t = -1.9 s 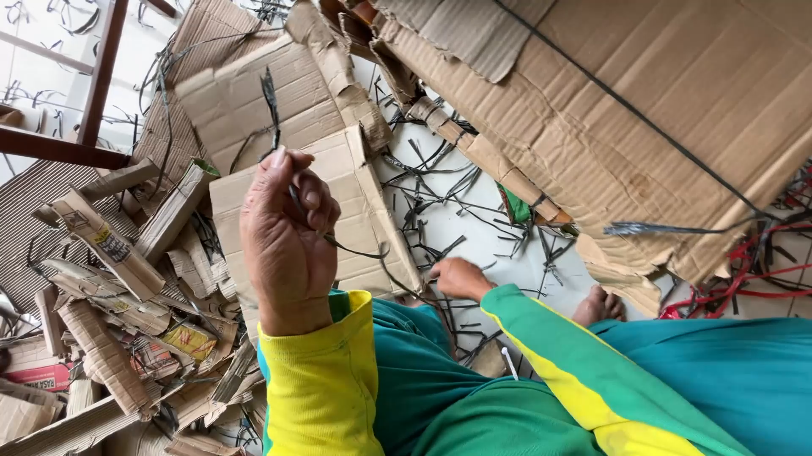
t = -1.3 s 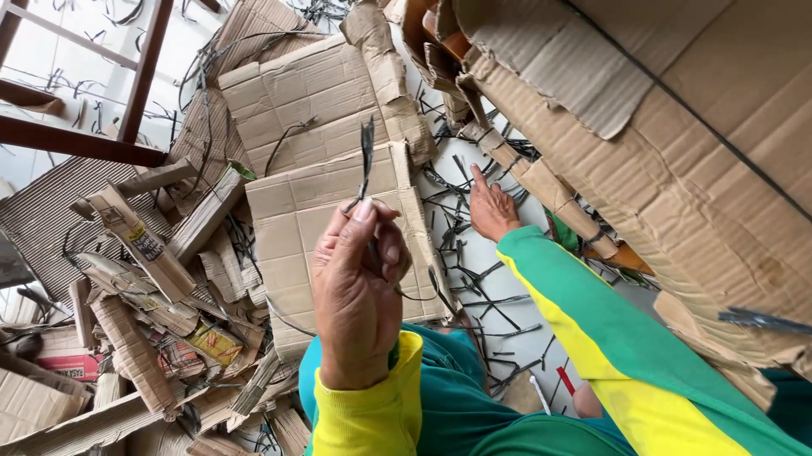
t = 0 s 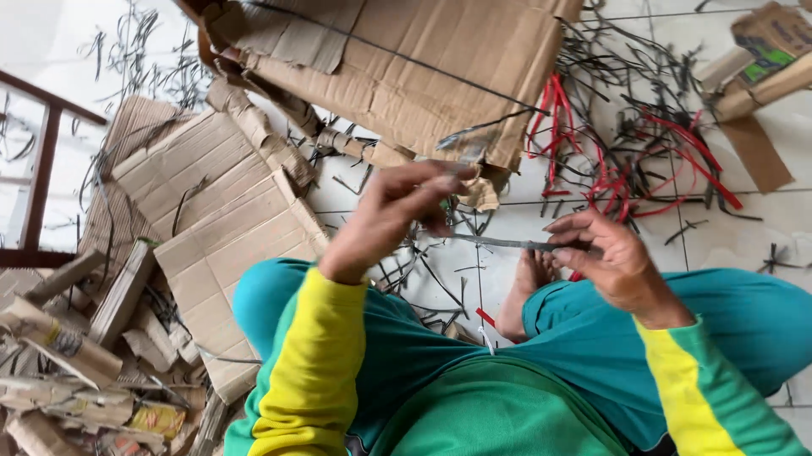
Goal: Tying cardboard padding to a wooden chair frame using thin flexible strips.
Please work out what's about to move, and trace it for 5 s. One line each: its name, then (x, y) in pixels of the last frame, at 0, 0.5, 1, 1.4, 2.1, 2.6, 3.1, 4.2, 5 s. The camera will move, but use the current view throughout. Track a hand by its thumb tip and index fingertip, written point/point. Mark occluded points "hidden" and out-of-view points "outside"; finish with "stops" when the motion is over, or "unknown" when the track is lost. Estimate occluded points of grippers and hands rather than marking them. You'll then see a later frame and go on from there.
dark grey plastic tying strip: (501, 242) (734, 138) outside outside (782, 76) (659, 112) (663, 156) (644, 168) (632, 166)
left hand: (451, 187)/(465, 195) (562, 201)/(568, 217) (591, 265)/(585, 268) (625, 239)/(608, 179) (662, 188)/(660, 210) (632, 138)/(630, 135) (632, 191)/(624, 180) (628, 176)/(642, 168) (622, 176)/(616, 167)

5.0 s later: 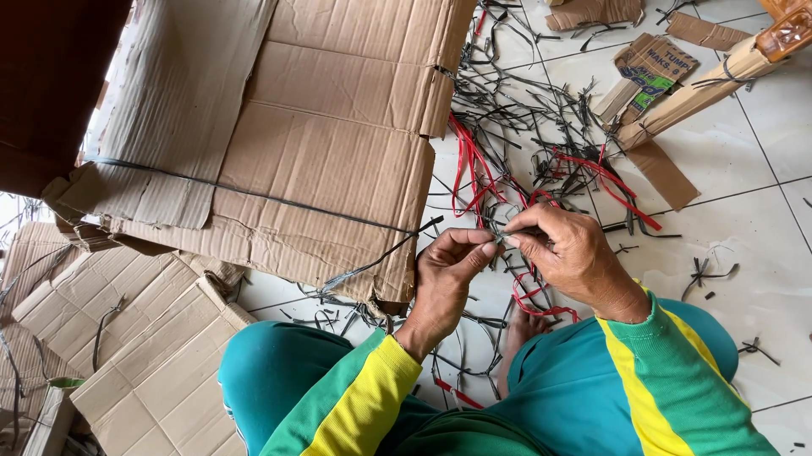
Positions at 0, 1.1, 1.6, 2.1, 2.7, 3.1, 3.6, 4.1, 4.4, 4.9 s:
left hand: (493, 246)/(490, 235) (494, 250)/(498, 241) (489, 253)/(486, 229) (486, 252)/(472, 227) (485, 246)/(490, 235) (487, 249)/(488, 234) (484, 248)/(489, 236) (486, 249)/(489, 244) (486, 249)/(490, 247) (488, 250)/(487, 239)
right hand: (515, 236)/(513, 231) (509, 238)/(505, 239) (505, 239)/(504, 244) (492, 241)/(499, 237) (511, 231)/(511, 233) (503, 237)/(503, 237) (503, 238)/(503, 240) (495, 245)/(497, 231) (493, 245)/(495, 236) (503, 241)/(498, 233)

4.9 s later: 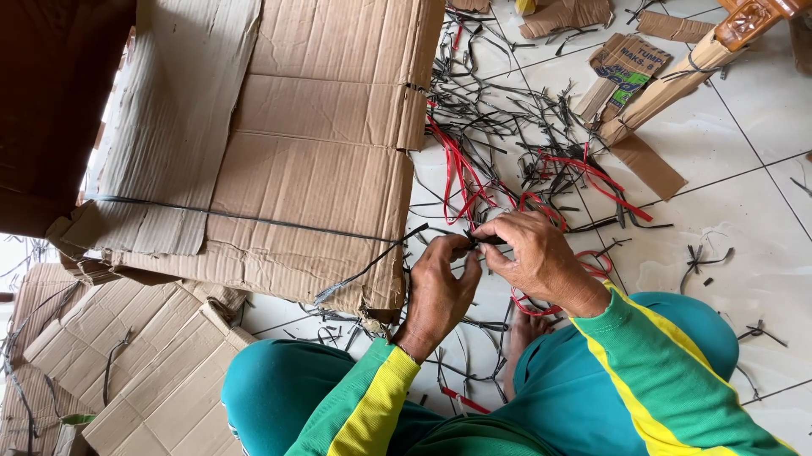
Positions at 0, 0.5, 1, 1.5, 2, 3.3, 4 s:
dark grey plastic tying strip: (476, 242) (484, 245) (476, 238) (480, 250) (464, 209) (487, 224) (502, 218)
left hand: (473, 255)/(470, 244) (483, 253)/(480, 255) (468, 245)/(473, 251) (495, 262)/(489, 267) (461, 243)/(465, 247) (496, 261)/(494, 269) (499, 260)/(493, 262)
right hand: (487, 245)/(481, 237) (493, 246)/(486, 238) (503, 236)/(489, 238) (507, 235)/(499, 231) (558, 176)/(553, 180) (499, 216)/(492, 234) (504, 215)/(505, 222)

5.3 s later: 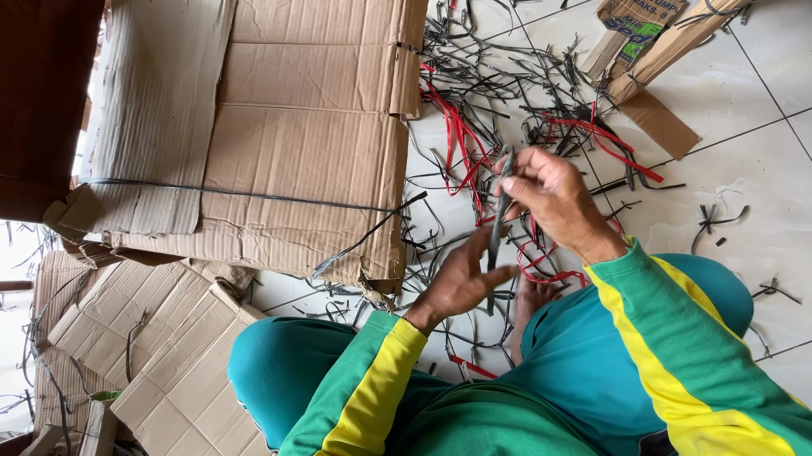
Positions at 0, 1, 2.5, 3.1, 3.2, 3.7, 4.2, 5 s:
dark grey plastic tying strip: (501, 209) (484, 199) (473, 216) (461, 215) stops
left hand: (513, 269)/(504, 238) (464, 221)/(472, 230) (472, 225)/(469, 225) (468, 224)/(468, 226) (469, 227)/(471, 225) (464, 226)/(471, 231) stops
right hand: (501, 179)/(498, 171) (516, 159)/(521, 166) (474, 215)/(473, 219) (469, 213)/(466, 213) (469, 214)/(468, 213) (473, 213)/(471, 211) (467, 214)/(467, 213) (470, 207)/(462, 200)

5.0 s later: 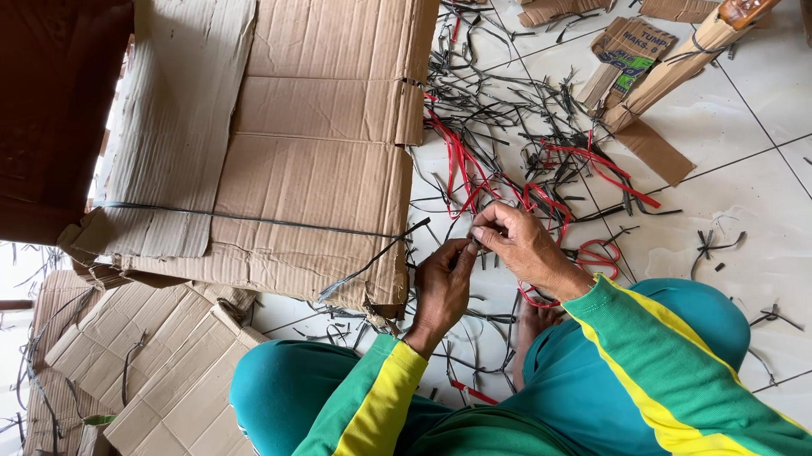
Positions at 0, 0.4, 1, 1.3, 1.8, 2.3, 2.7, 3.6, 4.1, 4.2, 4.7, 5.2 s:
dark grey plastic tying strip: (472, 238) (459, 242) (474, 248) (471, 247) (481, 249) (492, 228) (475, 255) (481, 243) (477, 247) stops
left hand: (469, 246)/(480, 250) (469, 248)/(475, 263) (465, 249)/(478, 261) (462, 250)/(475, 258) (473, 259)/(485, 272) (481, 257)/(485, 256) (473, 245)/(470, 253) (483, 254)/(478, 252) (473, 243)/(476, 238) (469, 241)/(476, 236) (473, 244)/(473, 246) (472, 242)/(471, 247)
right hand: (478, 229)/(470, 221) (472, 246)/(462, 243) (486, 235)/(486, 235) (484, 250)/(473, 234) (484, 230)/(487, 235) (507, 195)/(503, 188) (484, 261)/(483, 264) (491, 241)/(484, 234) (486, 252)/(484, 252) (484, 253)/(483, 253) (482, 254)/(479, 256) (485, 254)/(485, 262)

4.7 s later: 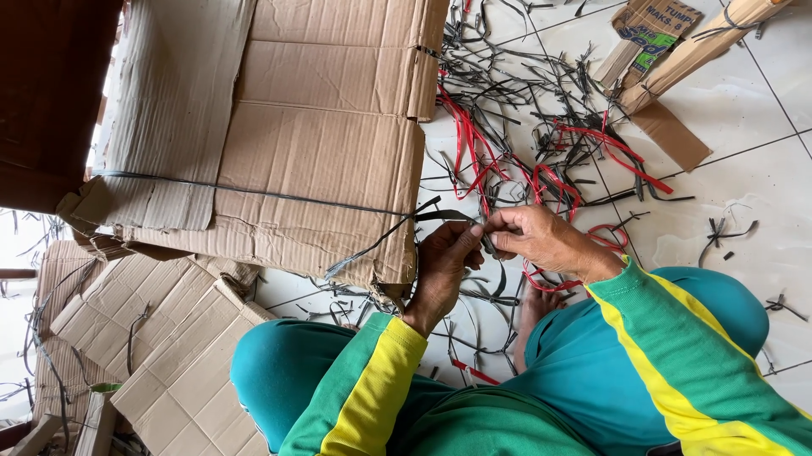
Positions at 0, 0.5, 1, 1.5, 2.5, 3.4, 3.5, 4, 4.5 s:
dark grey plastic tying strip: (482, 233) (480, 232) (479, 231) (481, 234) (476, 238) (477, 241) (475, 237) (476, 235) (487, 209)
left hand: (477, 228)/(477, 230) (476, 226)/(475, 231) (473, 228)/(472, 229) (476, 231)/(474, 229) (469, 243)/(475, 240) (471, 246)/(470, 237) (473, 244)/(471, 235) (469, 237)/(473, 245) (466, 230)/(470, 234)
right hand: (487, 238)/(483, 240) (490, 238)/(490, 247) (493, 235)/(490, 245) (491, 236)/(489, 246) (485, 237)/(484, 243) (487, 239)/(482, 239) (484, 239)/(482, 240) (483, 239)/(489, 243) (512, 201)/(510, 203)

